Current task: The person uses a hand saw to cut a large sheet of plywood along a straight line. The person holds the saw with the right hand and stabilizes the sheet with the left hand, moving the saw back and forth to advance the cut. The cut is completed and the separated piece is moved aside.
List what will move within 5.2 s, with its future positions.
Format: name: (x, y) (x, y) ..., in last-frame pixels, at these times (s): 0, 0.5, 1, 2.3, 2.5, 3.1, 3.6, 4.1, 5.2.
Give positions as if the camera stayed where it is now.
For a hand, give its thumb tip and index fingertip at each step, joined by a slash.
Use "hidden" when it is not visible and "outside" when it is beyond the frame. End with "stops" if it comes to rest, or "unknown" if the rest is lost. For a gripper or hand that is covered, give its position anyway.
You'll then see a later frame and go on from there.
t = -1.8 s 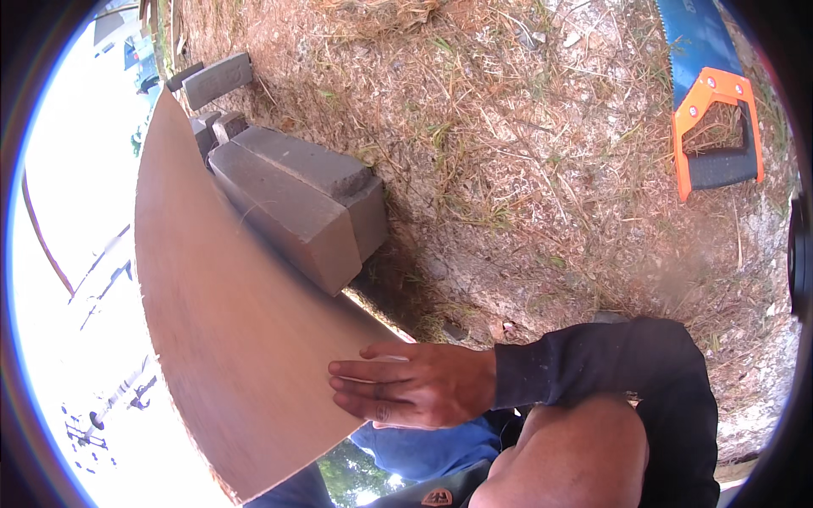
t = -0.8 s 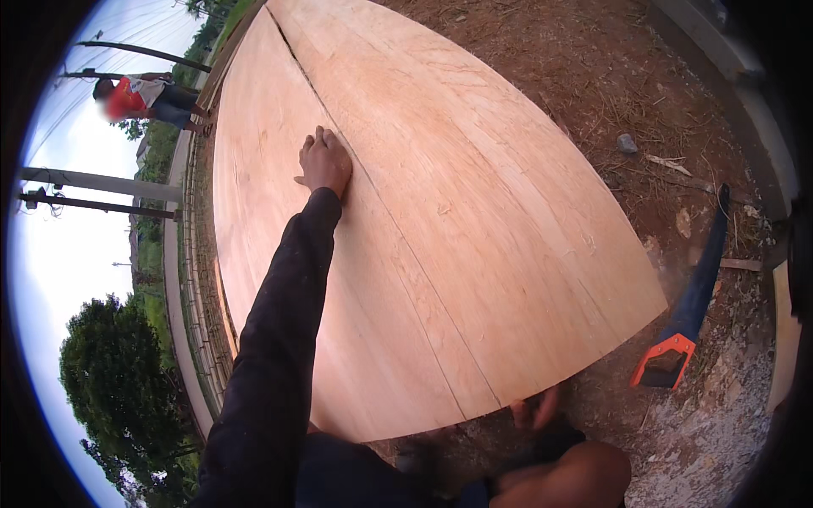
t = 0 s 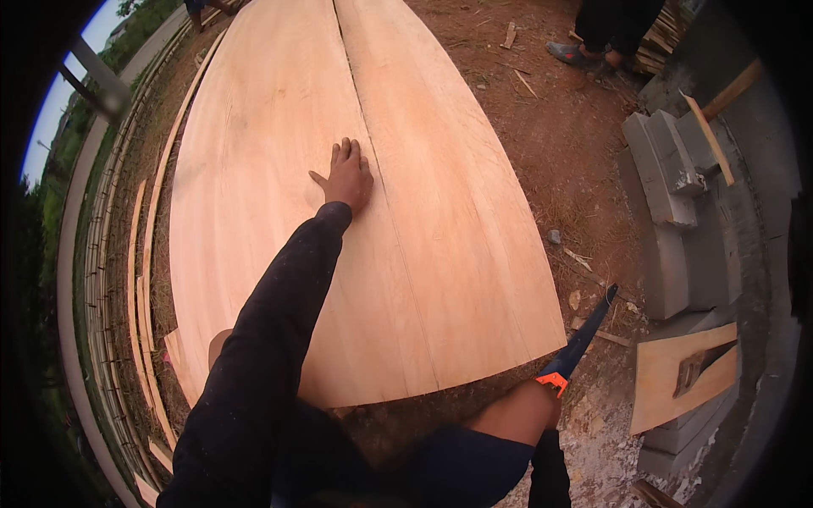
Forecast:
hand saw with orange handle: (572, 353) (595, 345) (600, 353) (447, 321) (447, 336) (408, 188) (405, 256) (430, 344) (433, 377)
right hand: (529, 399)/(538, 385) (581, 396)/(583, 385) (596, 383)/(586, 377) (451, 373)/(459, 344) (443, 395)/(455, 361) (409, 219)/(410, 214) (414, 302)/(417, 269) (428, 378)/(436, 333) (435, 436)/(445, 396)

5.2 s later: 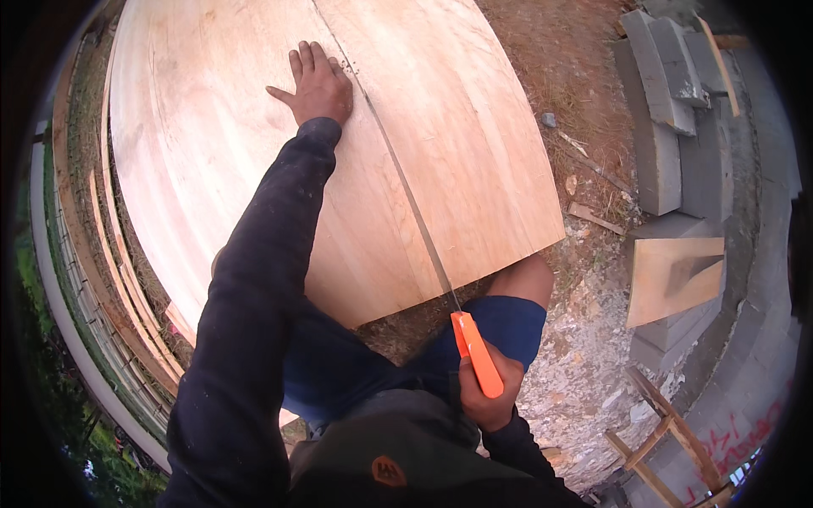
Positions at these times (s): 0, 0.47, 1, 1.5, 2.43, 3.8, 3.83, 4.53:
hand saw with orange handle: (447, 290) (404, 192) (379, 134) (372, 89) (444, 282) (380, 114) (377, 103) (382, 124)
right hand: (462, 355)/(466, 314) (419, 254)/(422, 213) (396, 186)/(402, 175) (382, 138)/(394, 150) (459, 342)/(462, 302) (400, 194)/(402, 173) (391, 171)/(395, 155) (400, 175)/(405, 180)

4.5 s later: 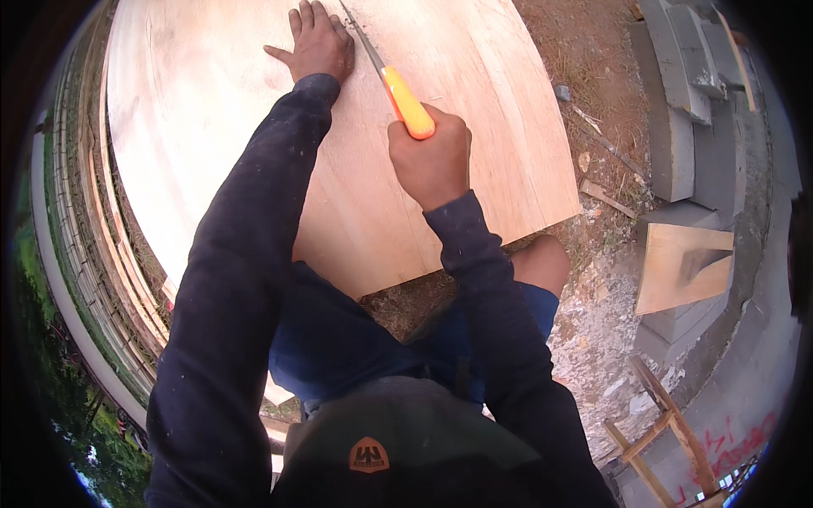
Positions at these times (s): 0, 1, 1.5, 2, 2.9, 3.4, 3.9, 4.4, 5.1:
hand saw with orange handle: (390, 79) (394, 76) (419, 181) (459, 259) (392, 107) (393, 63) (397, 73) (422, 158) (399, 72)
left hand: (339, 20)/outside (339, 19)/(316, 2) (331, 26)/(307, 9) (322, 26)/(299, 10) (333, 21)/outside (344, 24)/outside (338, 18)/(315, 1) (333, 25)/(309, 7) (341, 21)/(317, 3)
right hand: (409, 133)/(414, 139) (411, 136)/(417, 133) (437, 231)/(436, 210) (467, 316)/(470, 273) (412, 168)/(416, 156) (399, 118)/(412, 132) (412, 132)/(418, 139) (442, 217)/(443, 211) (414, 144)/(419, 145)

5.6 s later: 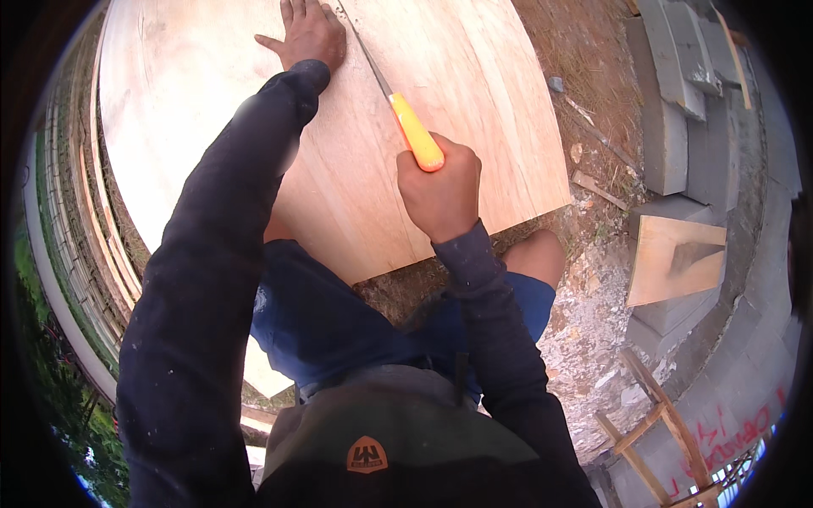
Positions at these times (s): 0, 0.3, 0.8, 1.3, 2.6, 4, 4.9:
hand saw with orange handle: (395, 99) (440, 263) (429, 236) (403, 172) (448, 308) (394, 98) (453, 281)
right hand: (412, 162)/(413, 163) (454, 320)/(456, 289) (442, 286)/(443, 261) (417, 239)/(422, 207) (457, 369)/(463, 338) (404, 168)/(410, 163) (459, 326)/(456, 295)

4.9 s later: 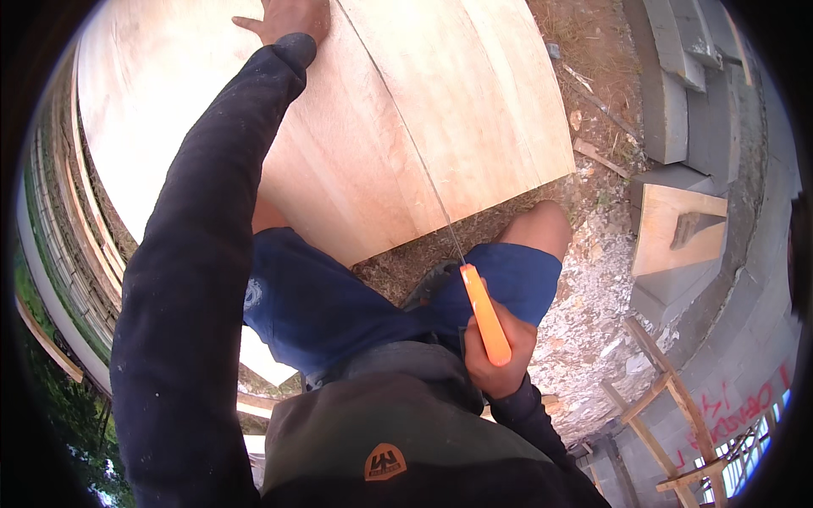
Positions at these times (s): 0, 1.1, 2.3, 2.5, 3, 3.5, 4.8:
hand saw with orange handle: (461, 254) (462, 272) (406, 112) (426, 191) (406, 146) (405, 102) (486, 321)
right hand: (470, 302)/(465, 269) (471, 315)/(469, 282) (428, 174)/(433, 173) (447, 248)/(447, 221) (427, 214)/(432, 191) (423, 165)/(427, 166) (494, 364)/(493, 334)

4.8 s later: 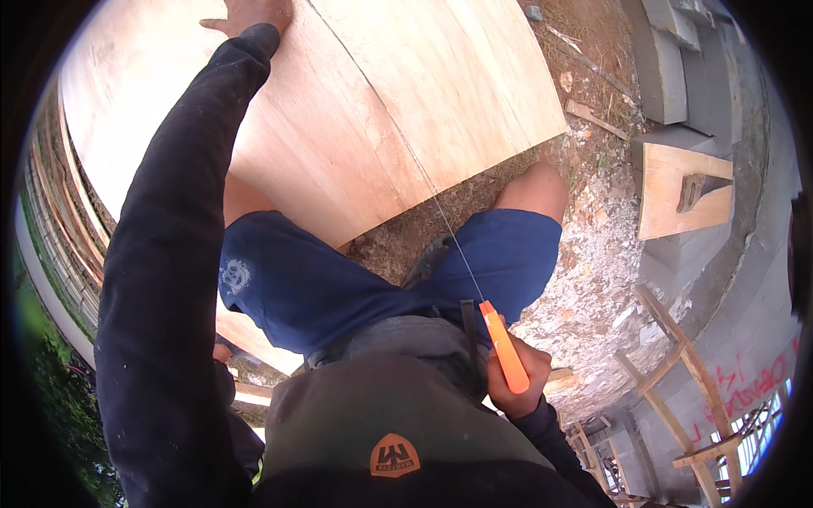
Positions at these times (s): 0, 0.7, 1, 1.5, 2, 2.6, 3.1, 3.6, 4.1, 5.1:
hand saw with orange handle: (480, 292) (448, 197) (456, 249) (436, 202) (425, 174) (472, 264) (449, 220) (421, 161) (414, 137) (494, 252)
right hand: (492, 337)/(488, 305) (463, 248)/(460, 226) (472, 298)/(471, 270) (461, 261)/(459, 236) (449, 233)/(448, 218) (485, 309)/(481, 292) (469, 275)/(467, 262) (443, 222)/(444, 215) (438, 199)/(441, 199) (522, 322)/(521, 308)

